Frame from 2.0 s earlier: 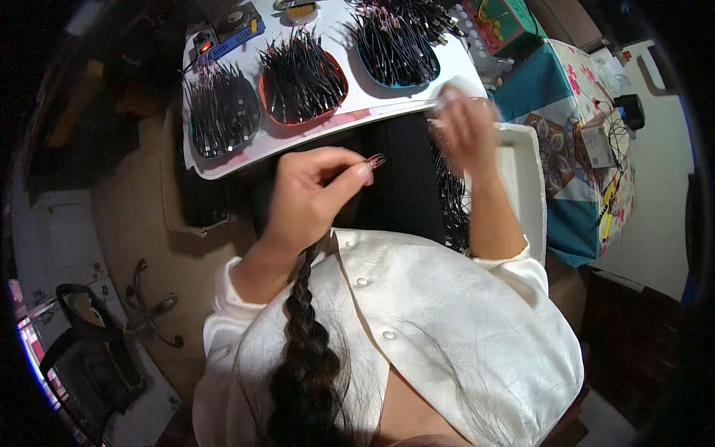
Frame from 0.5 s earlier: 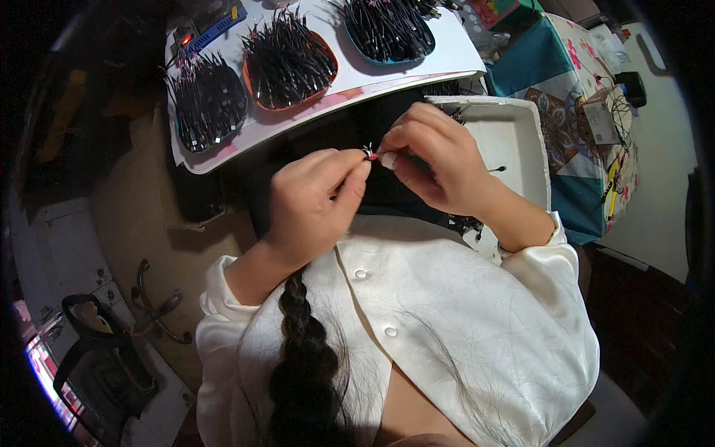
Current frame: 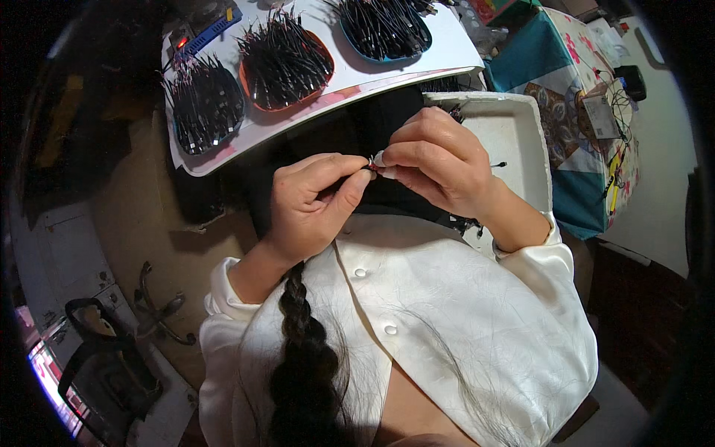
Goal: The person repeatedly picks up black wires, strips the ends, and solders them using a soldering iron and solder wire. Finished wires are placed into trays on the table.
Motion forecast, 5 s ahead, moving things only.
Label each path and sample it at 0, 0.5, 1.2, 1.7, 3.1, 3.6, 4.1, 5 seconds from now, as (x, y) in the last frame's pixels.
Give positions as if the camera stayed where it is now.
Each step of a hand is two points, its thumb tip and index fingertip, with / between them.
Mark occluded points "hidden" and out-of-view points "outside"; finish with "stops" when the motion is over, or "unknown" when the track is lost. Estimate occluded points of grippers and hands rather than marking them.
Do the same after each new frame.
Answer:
black cable bundle with stripped ends: (366, 167) (355, 182) (360, 182) (373, 194) (358, 209) (351, 180) outside outside
left hand: (367, 176)/(367, 164) (343, 181)/(358, 180) (343, 181)/(361, 176) (360, 194)/(366, 187) (353, 211)/(361, 200) (350, 184)/(355, 173) outside (259, 2)/(258, 2)
right hand: (390, 169)/(390, 155) (378, 190)/(372, 166) (385, 187)/(383, 164) (388, 182)/(381, 186) (383, 224)/(380, 199) (366, 184)/(372, 170) (350, 137)/(338, 119) (365, 142)/(355, 122)

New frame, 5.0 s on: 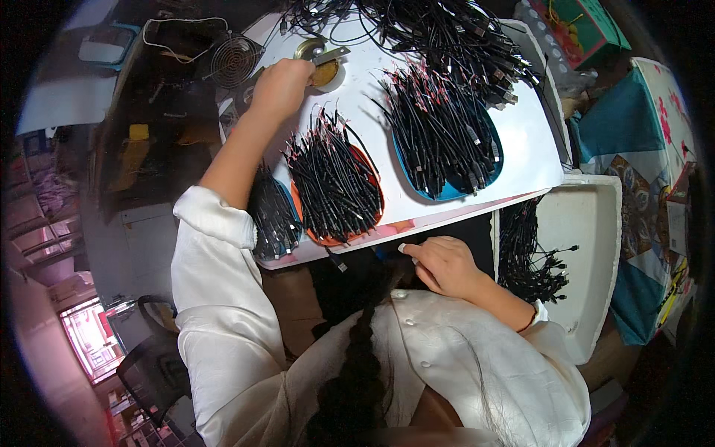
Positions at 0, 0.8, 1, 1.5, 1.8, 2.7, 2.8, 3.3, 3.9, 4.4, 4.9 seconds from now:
black cable bundle with stripped ends: (309, 74) (232, 106) (237, 104) (242, 99) (242, 97) (130, 239) (120, 276) (225, 330) (270, 266) (288, 285) (261, 307)
small white cardboard box of cables: (680, 223) (680, 223) (680, 223) (680, 223) (680, 223) (680, 223) (680, 223) (680, 223) hidden (687, 206) (685, 218)
left hand: (305, 78)/(306, 76) (234, 106)/(232, 104) (238, 104)/(236, 101) (241, 101)/(237, 98) (242, 101)/(239, 99) (106, 224)/(104, 201) (90, 263)/(88, 245) (196, 324)/(180, 308) (246, 222)/(256, 217) (281, 287)/(281, 276) (253, 306)/(254, 299)
right hand: (417, 264)/(407, 249) (416, 261)/(406, 246) (416, 259)/(407, 246) (416, 259)/(407, 247) (416, 260)/(408, 247) (467, 265)/(463, 250) (479, 266)/(476, 252) (623, 238)/(629, 228) (668, 239)/(675, 237) unknown

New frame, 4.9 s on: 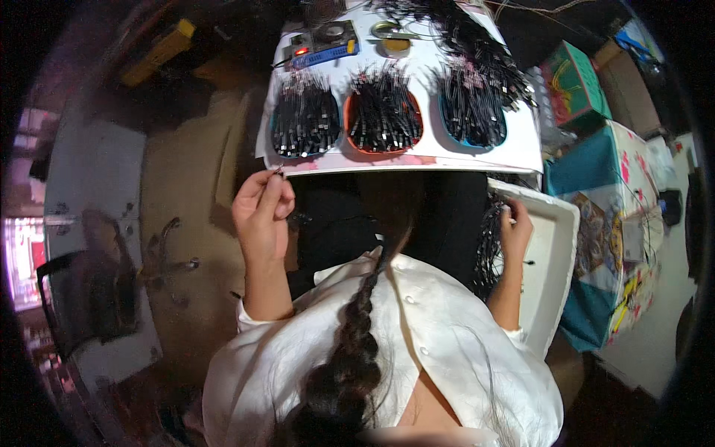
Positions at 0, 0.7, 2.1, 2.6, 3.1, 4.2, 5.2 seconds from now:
black cable bundle with stripped ends: (281, 184) (377, 239) (362, 198) (358, 179) (378, 169) (431, 212) (598, 271)
crumpled white cloth: hidden hidden hidden hidden (504, 118) (518, 157) (529, 115)
left hand: (274, 179)/(278, 173) (378, 181)/(389, 191) (383, 138)/(379, 145) (374, 134)/(369, 144) (401, 148)/(404, 150) (447, 198)/(454, 198) (470, 207)/(478, 186)
right hand: (507, 208)/(508, 198) (481, 230)/(481, 222) (522, 141)/(520, 138) (466, 144)/(466, 143) (509, 126)/(509, 127) (544, 165)/(545, 157) (584, 276)/(579, 265)

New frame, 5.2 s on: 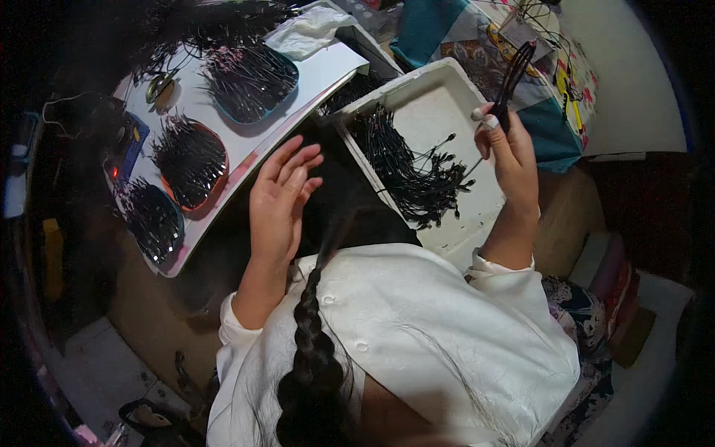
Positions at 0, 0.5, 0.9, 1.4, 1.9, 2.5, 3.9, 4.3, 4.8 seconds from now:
black cable bundle with stripped ends: (505, 98) (410, 162) (404, 158) hidden hidden hidden hidden hidden hidden
black cable bundle with stripped ends: hidden hidden hidden hidden hidden hidden (191, 209) (202, 207) (217, 208)
left hand: (301, 170)/(299, 142) (253, 227)/(255, 218) (257, 231)/(260, 225) (260, 226)/(266, 220) (143, 219)/(141, 221) (145, 205)/(142, 211) (165, 197)/(175, 187) (197, 211)/(212, 201) (211, 220)/(216, 200)
right hand: (490, 118)/(476, 111) (406, 149)/(411, 148) (401, 137)/(407, 139) (399, 128)/(401, 130) (327, 140)/(320, 137) (189, 178)/(196, 164) (221, 194)/(231, 193) (253, 217)/(255, 205) (230, 194)/(226, 190)

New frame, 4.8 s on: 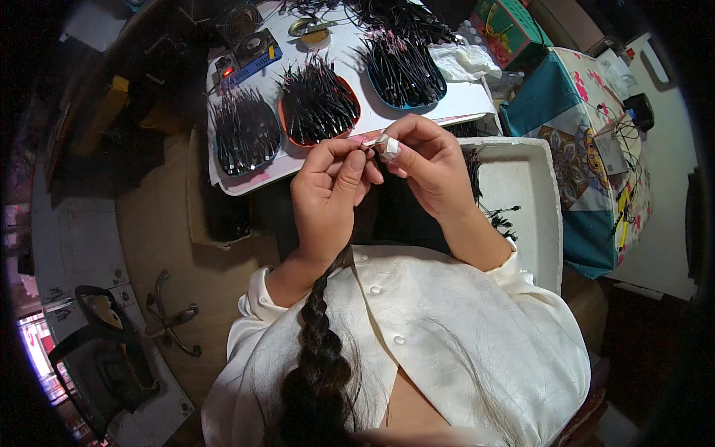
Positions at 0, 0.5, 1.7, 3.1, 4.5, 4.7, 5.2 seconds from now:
black cable bundle with stripped ends: (368, 151) (365, 159) (366, 166) (349, 147) (367, 145) (369, 146) (378, 164)
left hand: (358, 156)/(367, 144) (357, 166)/(364, 157) (357, 164)/(365, 163) (348, 142)/(355, 143) (359, 147)/(370, 141) (362, 149)/(374, 139) (376, 167)/(387, 167)
right hand: (391, 146)/(384, 141) (386, 157)/(380, 149) (389, 181)/(394, 159) (414, 80)/(423, 81) (380, 134)/(375, 124) (382, 137)/(378, 128) (390, 149)/(383, 148)

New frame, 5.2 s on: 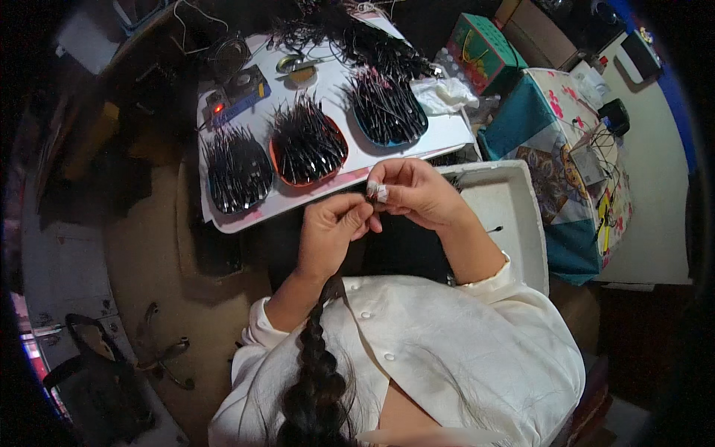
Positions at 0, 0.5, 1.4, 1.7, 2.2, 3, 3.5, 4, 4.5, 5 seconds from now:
black cable bundle with stripped ends: (369, 202) (335, 188) (308, 152) (330, 211) (352, 236) (365, 221) (371, 221) (368, 209) (357, 215) (351, 242)
left hand: (367, 206)/(376, 204) (337, 189)/(346, 192) (277, 111)/(295, 112) (314, 194)/(331, 200) (336, 217)/(353, 218) (357, 224)/(372, 227) (364, 223)/(376, 228) (364, 215)/(373, 216) (359, 221)/(362, 222) (347, 243)/(355, 247)
right hand: (380, 188)/(372, 188) (377, 45)/(395, 54) (357, 245)/(369, 241) (365, 251)/(359, 238) (392, 202)/(383, 194) (377, 208)/(369, 207) (383, 205)/(369, 206) (369, 196)/(358, 196) (361, 209)/(377, 206) (415, 182)/(404, 181)

